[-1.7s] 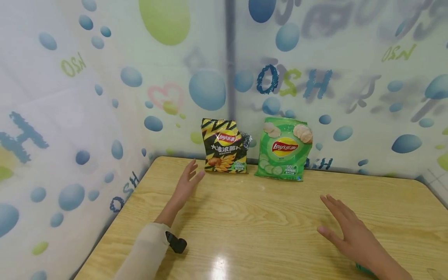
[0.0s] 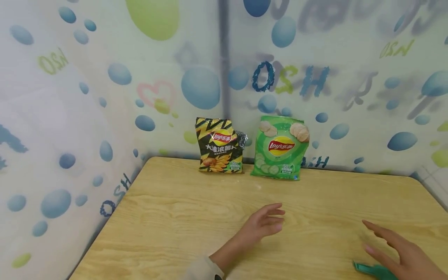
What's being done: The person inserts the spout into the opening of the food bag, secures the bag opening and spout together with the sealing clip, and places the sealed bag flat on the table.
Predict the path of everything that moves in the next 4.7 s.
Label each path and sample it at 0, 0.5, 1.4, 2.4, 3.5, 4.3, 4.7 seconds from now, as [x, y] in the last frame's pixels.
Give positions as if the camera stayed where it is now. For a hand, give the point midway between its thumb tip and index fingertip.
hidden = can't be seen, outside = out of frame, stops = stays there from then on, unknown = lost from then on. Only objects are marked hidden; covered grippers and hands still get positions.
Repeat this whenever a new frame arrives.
teal sealing clip: [376, 271] [376, 271] hidden [341, 259] [272, 224] [261, 202] [260, 202]
teal capped spout: [383, 273] [383, 273] hidden [347, 261] [276, 224] [262, 199] [261, 199]
left hand: [278, 214] [291, 228] [290, 233] [288, 238] [256, 221] [241, 202] [240, 201]
right hand: [361, 233] [372, 265] unknown

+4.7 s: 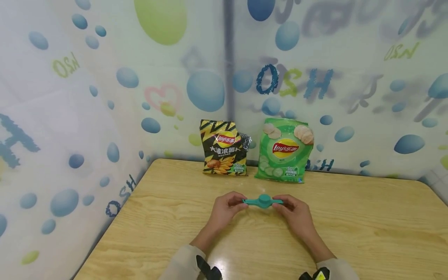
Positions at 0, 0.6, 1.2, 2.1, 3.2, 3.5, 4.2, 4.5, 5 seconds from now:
teal sealing clip: [263, 202] [262, 203] [261, 202] [259, 202] [256, 202] [258, 203] [263, 205] [259, 211] [256, 216]
teal capped spout: [265, 200] [263, 200] [263, 199] [262, 200] [259, 200] [261, 198] [264, 196] [259, 202] [256, 207]

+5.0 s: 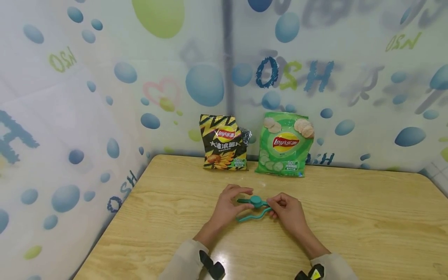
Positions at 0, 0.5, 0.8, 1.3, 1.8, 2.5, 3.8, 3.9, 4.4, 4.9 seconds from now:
teal sealing clip: [256, 211] [254, 213] [255, 213] [271, 198] [294, 197] [302, 196] [304, 199] stops
teal capped spout: [256, 201] [254, 203] [255, 206] [248, 199] [250, 202] [252, 208] stops
left hand: [249, 198] [253, 203] [254, 205] [247, 195] [245, 195] [238, 190] [203, 156] [204, 155] [209, 154] [210, 155]
right hand: [265, 201] [263, 203] [264, 203] [283, 194] [305, 194] [312, 191] [256, 199] [253, 199] [249, 204] [247, 205]

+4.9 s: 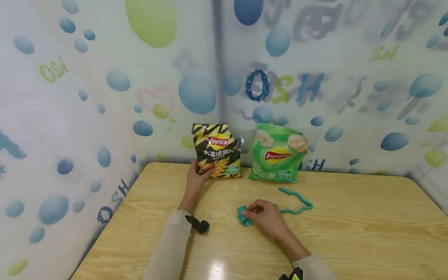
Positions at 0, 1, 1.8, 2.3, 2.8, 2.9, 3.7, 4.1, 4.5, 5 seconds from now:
black and yellow chip bag: [217, 152] [213, 165] [214, 179] [220, 186] [227, 191] [228, 190] [234, 192] [235, 191] [235, 193] [236, 195]
teal capped spout: [244, 216] [246, 221] [250, 218] [266, 198] [270, 188] [270, 188] [266, 182] [266, 182] [265, 184] [266, 187]
left hand: [204, 162] [201, 176] [200, 188] [204, 195] [211, 199] [211, 199] [218, 199] [219, 199] [216, 192] [219, 173]
right hand: [241, 212] [241, 215] [247, 210] [264, 192] [269, 183] [269, 183] [264, 179] [262, 181] [261, 183] [260, 186]

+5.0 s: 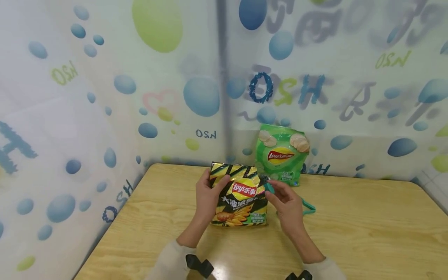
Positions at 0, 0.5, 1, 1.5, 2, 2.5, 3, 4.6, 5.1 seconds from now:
black and yellow chip bag: [239, 195] [235, 194] [239, 197] [238, 197] [238, 197] [233, 197] [231, 207] [229, 202] [220, 193]
teal capped spout: [270, 188] [265, 190] hidden hidden hidden hidden hidden hidden [247, 193]
left hand: [223, 173] [212, 171] [216, 172] [216, 172] [216, 172] [212, 174] [203, 180] [200, 178] [184, 173]
right hand: [264, 187] [262, 191] [263, 191] [262, 192] [262, 193] [253, 203] [243, 213] [242, 199] [244, 195]

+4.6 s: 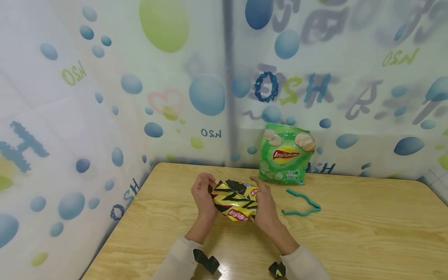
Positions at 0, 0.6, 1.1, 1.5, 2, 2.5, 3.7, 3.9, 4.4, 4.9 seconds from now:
black and yellow chip bag: [234, 201] [226, 192] [227, 192] [223, 192] [225, 200] [226, 200] [231, 202] stops
teal capped spout: hidden [253, 191] [254, 191] [253, 193] [253, 192] [253, 194] [253, 192] [255, 195] [255, 200] [254, 202]
left hand: [206, 177] [190, 172] [236, 188] [236, 189] [232, 182] [233, 181] [236, 179] [238, 180] [232, 174] [245, 200]

